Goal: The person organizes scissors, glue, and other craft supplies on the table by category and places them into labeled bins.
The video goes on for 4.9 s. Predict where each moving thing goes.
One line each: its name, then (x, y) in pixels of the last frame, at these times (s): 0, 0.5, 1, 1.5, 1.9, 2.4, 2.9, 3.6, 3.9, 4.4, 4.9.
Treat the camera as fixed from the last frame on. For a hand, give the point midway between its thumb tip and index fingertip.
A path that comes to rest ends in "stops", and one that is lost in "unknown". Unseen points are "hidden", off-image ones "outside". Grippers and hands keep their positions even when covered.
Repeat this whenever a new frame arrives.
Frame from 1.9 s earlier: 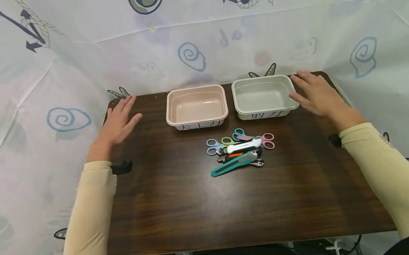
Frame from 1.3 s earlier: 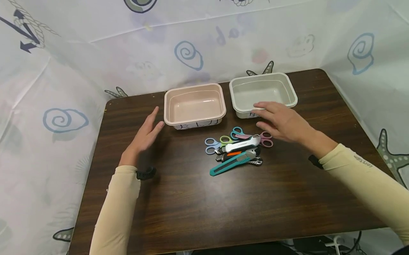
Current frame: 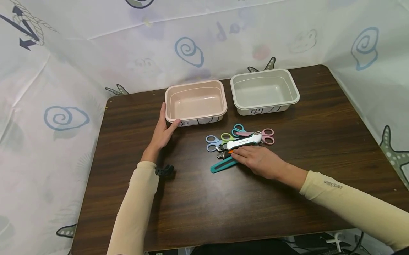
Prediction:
teal utility knife: (231, 161) (228, 159) (222, 120) (213, 107) (209, 110) (208, 114) hidden hidden hidden (207, 115) (207, 115)
right hand: (233, 158) (229, 156) (224, 123) (214, 109) (211, 111) (205, 113) (204, 115) (203, 113) (210, 117) (230, 137) (238, 140)

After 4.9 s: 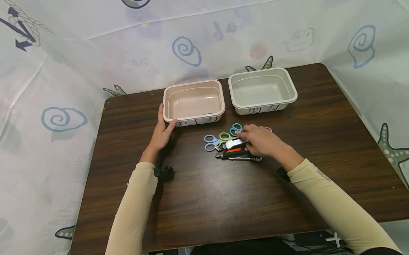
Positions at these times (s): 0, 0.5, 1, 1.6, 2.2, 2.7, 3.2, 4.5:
black and chrome utility knife with yellow slider: (238, 143) (239, 142) (242, 143) (244, 145) (244, 145) (236, 131) (217, 110) (198, 114)
right hand: (236, 139) (236, 141) (243, 138) (246, 142) (247, 143) (236, 130) (220, 109) (198, 112)

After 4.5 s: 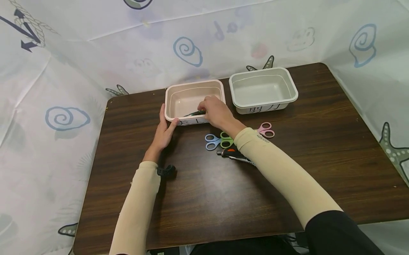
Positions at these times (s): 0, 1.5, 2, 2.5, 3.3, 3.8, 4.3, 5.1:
black and orange utility knife: (233, 152) (233, 152) (233, 152) (239, 152) (238, 152) (231, 139) (215, 113) (204, 110)
right hand: (199, 111) (230, 132) (236, 153) (237, 153) (237, 152) (230, 140) (216, 115) (201, 111)

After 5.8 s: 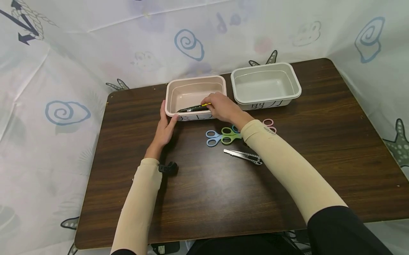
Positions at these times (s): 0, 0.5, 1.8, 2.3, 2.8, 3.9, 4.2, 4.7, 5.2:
slim silver utility knife: (243, 156) (243, 156) (243, 156) (243, 155) (244, 155) (217, 112) (210, 107) (206, 109) (205, 107)
right hand: (199, 106) (201, 105) (233, 157) (239, 157) (241, 156) (216, 114) (208, 106) (201, 108) (203, 107)

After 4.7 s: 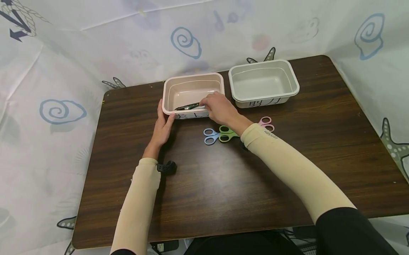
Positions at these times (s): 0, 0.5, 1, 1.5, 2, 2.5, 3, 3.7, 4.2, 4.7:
slim silver utility knife: (203, 107) (202, 105) (203, 93) stops
pink scissors: (264, 124) (264, 124) (264, 124) (264, 124) (255, 126) (255, 128) (255, 132) (261, 97) stops
right hand: (199, 106) (201, 105) (220, 102) (246, 122) (251, 128) (252, 130) (251, 132) (259, 98) (257, 95) (259, 94)

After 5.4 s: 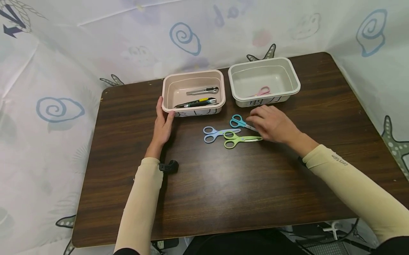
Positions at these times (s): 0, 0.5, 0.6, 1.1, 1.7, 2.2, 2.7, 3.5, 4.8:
light green scissors: (240, 140) (241, 140) (242, 140) (241, 141) (240, 146) (242, 148) (251, 112) (263, 89) hidden
right hand: (246, 121) (238, 140) (238, 140) (239, 141) (238, 144) (239, 147) (251, 111) (265, 88) (252, 98)

